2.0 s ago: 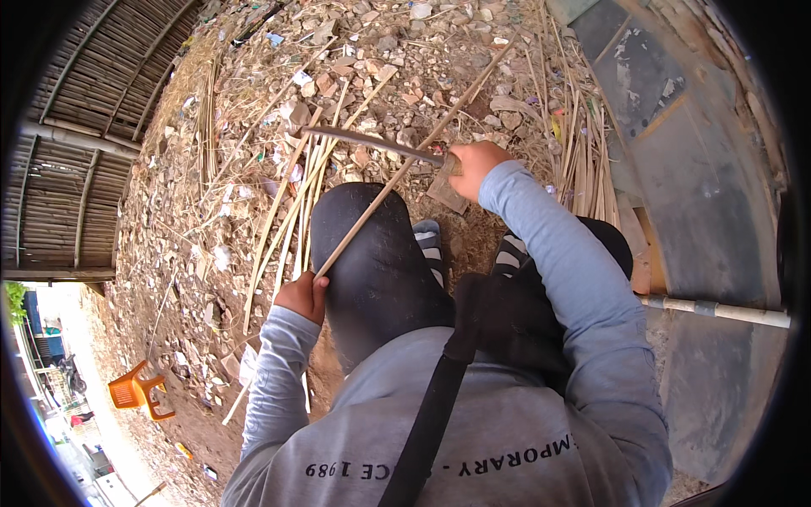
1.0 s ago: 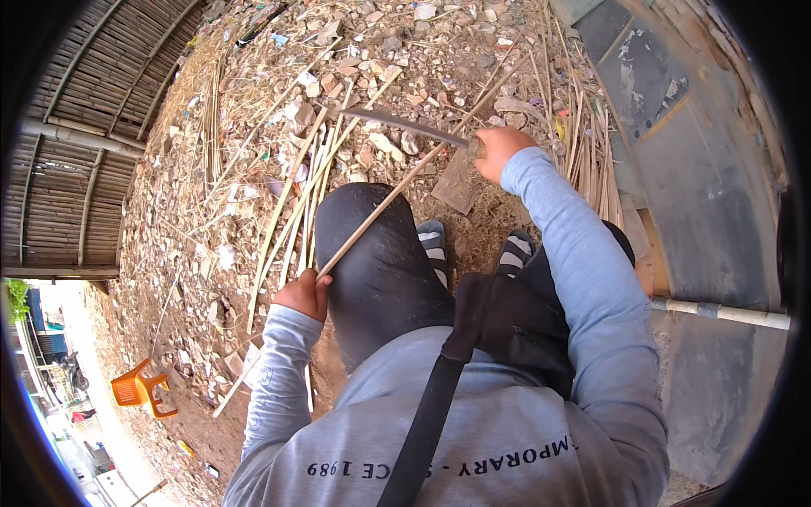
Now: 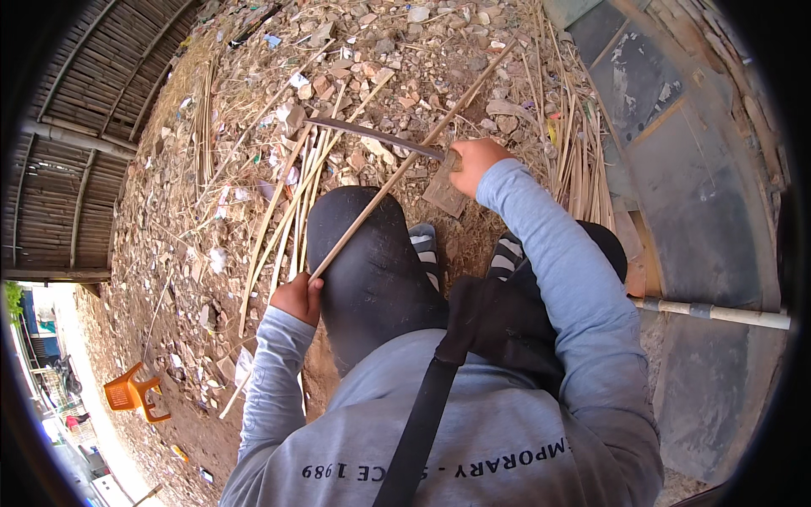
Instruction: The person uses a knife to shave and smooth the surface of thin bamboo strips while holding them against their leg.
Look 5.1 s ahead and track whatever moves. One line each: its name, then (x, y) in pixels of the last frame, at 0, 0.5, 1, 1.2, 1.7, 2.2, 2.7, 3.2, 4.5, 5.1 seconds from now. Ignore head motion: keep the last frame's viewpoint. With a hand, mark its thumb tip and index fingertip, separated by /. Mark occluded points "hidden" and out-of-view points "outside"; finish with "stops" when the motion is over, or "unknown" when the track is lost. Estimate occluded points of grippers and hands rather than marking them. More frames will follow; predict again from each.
long machete knife: (395, 141) (384, 158) (405, 125) (412, 139) (428, 115) (400, 154) (428, 125) (437, 124) (400, 148) (419, 132)
right hand: (456, 176)/(457, 154) (458, 179)/(458, 157) (472, 164)/(472, 139) (478, 174)/(478, 149) (493, 154)/(494, 135) (479, 172)/(478, 155) (487, 162)/(487, 144) (501, 161)/(504, 148) (464, 182)/(463, 168) (476, 175)/(480, 161)

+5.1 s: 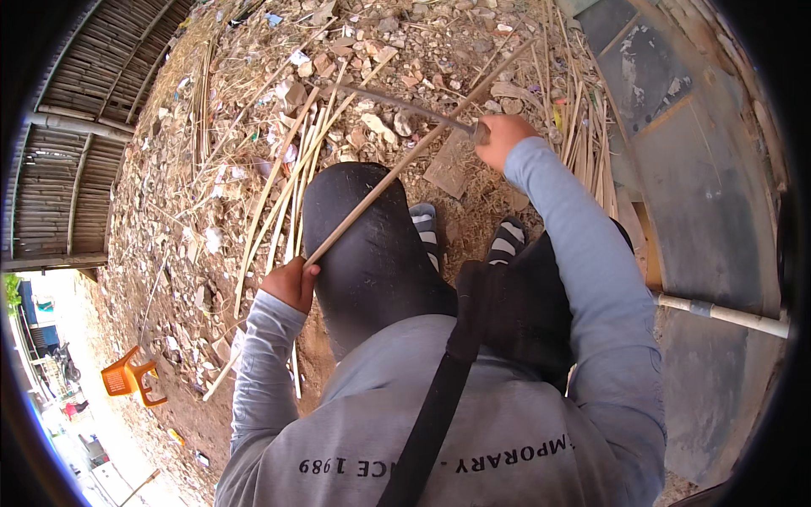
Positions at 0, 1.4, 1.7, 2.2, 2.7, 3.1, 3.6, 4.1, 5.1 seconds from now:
long machete knife: (421, 110) (400, 157) (408, 139) (444, 90) (455, 68) (491, 62) (566, 49) (500, 83) (435, 102)
long thin bamboo strip: (367, 200) (342, 230) (341, 233) (342, 226) (363, 214) (381, 209) (393, 208) (398, 189) (397, 182)
left hand: (315, 266)/(303, 273) (278, 314)/(269, 327) (275, 310)/(267, 321) (276, 310)/(272, 318) (305, 300)/(304, 314) (326, 285)/(314, 281) (301, 334)/(285, 319) (308, 306)/(297, 302) (316, 292)/(303, 299)
right hand: (480, 156)/(483, 142) (476, 174)/(473, 155) (474, 174)/(474, 157) (498, 142)/(500, 127) (477, 137)/(484, 135) (477, 128)/(469, 124) (530, 89)/(520, 80) (494, 120)/(499, 110) (490, 145)/(492, 124)

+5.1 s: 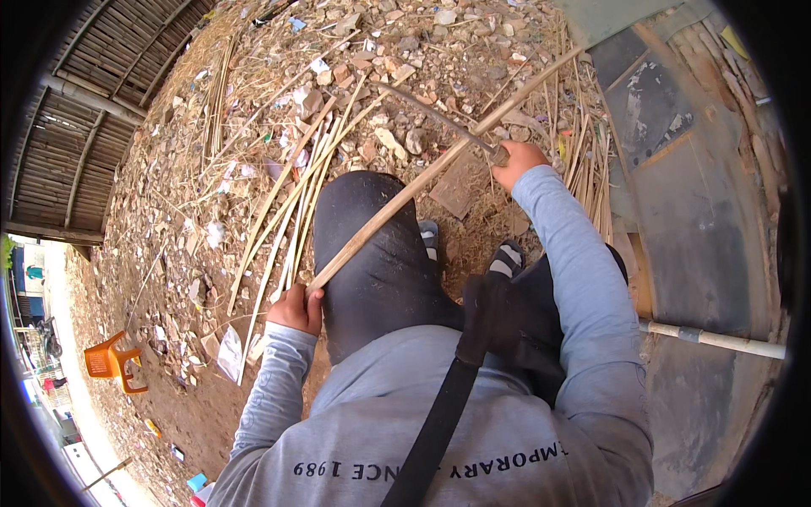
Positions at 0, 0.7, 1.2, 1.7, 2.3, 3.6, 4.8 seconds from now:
long machete knife: (449, 122) (397, 165) (425, 131) (406, 136) (402, 167) (418, 129) (424, 130)
left hand: (318, 294)/(304, 300) (310, 295)/(297, 306) (315, 287)/(301, 298) (317, 283)/(298, 298) (315, 283)/(296, 301) (313, 280)/(299, 294) (302, 281)/(289, 295)
right hand: (497, 168)/(500, 148) (472, 185)/(471, 163) (478, 178)/(480, 162) (467, 180)/(468, 158) (471, 187)/(475, 171) (474, 172)/(477, 158) (485, 174)/(489, 159)

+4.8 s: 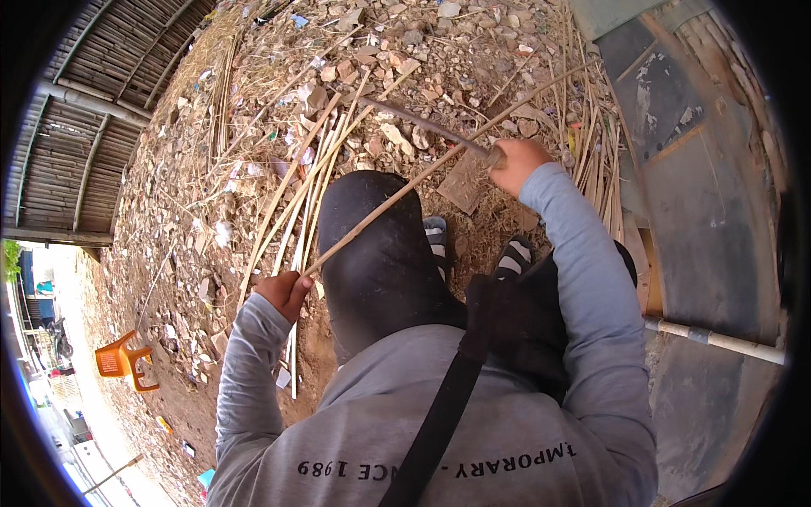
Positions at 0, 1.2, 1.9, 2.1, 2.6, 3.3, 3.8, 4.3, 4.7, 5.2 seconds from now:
long machete knife: (435, 127) (419, 143) (447, 116) (423, 153) (459, 123) (476, 115) (484, 119) (463, 134) (471, 129) (470, 118)
long thin bamboo strip: (408, 186) (407, 198) (405, 200) (408, 198) (410, 198) (417, 200) (419, 204) (421, 203) (424, 196) (420, 194)
left hand: (310, 280)/(298, 293) (308, 303)/(297, 314) (305, 301)/(297, 310) (302, 305)/(291, 314) (306, 300)/(295, 308) (305, 302)/(292, 310) (303, 301)/(288, 308) (299, 303)/(286, 308) (300, 300)/(285, 307) (300, 294)/(286, 303)
right hand: (496, 172)/(501, 156) (481, 184)/(483, 169) (501, 171)/(501, 156) (495, 176)/(497, 161) (507, 174)/(509, 157) (525, 163)/(526, 152) (531, 162)/(535, 150) (531, 168)/(532, 152) (527, 168)/(529, 154) (516, 166)/(520, 154)

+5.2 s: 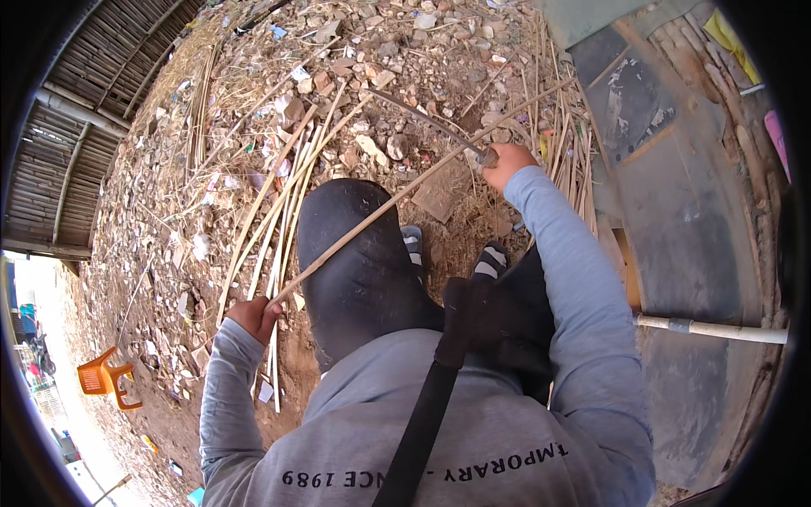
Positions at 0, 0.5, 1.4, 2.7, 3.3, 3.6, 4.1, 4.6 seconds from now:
long machete knife: (440, 125) (429, 130) (460, 113) (417, 153) (427, 144) (392, 167) (457, 125) (436, 122)
long thin bamboo strip: (393, 202) (391, 200) (401, 188) (406, 183) (403, 195) (397, 197) (402, 198) (392, 206)
left hand: (279, 305)/(265, 315) (278, 308)/(267, 316) (280, 307)/(270, 317) (295, 322)/(284, 331) (294, 316)/(282, 326) (292, 316)/(278, 328) stops
right hand: (486, 170)/(490, 159) (490, 167)/(493, 154) (507, 159)/(512, 143) (482, 184)/(482, 164) (471, 182)/(472, 167) (465, 183)/(466, 166) (492, 164)/(495, 153) (488, 168)/(490, 154)

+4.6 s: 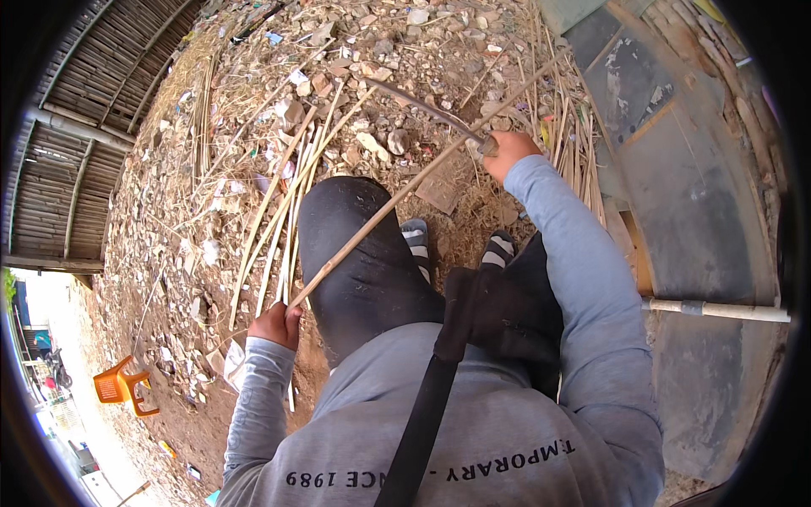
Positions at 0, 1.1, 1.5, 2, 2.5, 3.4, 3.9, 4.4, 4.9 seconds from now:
long machete knife: (436, 113) (437, 129) (467, 119) (478, 104) (455, 102) (494, 101) (473, 106) (469, 109) (507, 103)
long thin bamboo strip: (397, 198) (409, 193) (415, 188) (418, 184) (411, 192) (414, 192) (405, 199) (401, 200) (410, 198)
left hand: (299, 305)/(284, 318) (294, 307)/(280, 316) (295, 304)/(281, 312) (297, 300)/(283, 309) (289, 302)/(278, 313) (291, 300)/(276, 310) (282, 303)/(271, 312) (285, 305)/(270, 313) (282, 301)/(271, 305)
right hand: (491, 155)/(493, 142) (498, 164)/(497, 149) (512, 158)/(515, 141) (516, 154)/(519, 139) (511, 153)/(515, 138) (528, 148)/(532, 137) (519, 153)/(523, 130) (521, 156)/(525, 139) (533, 155)/(535, 138)

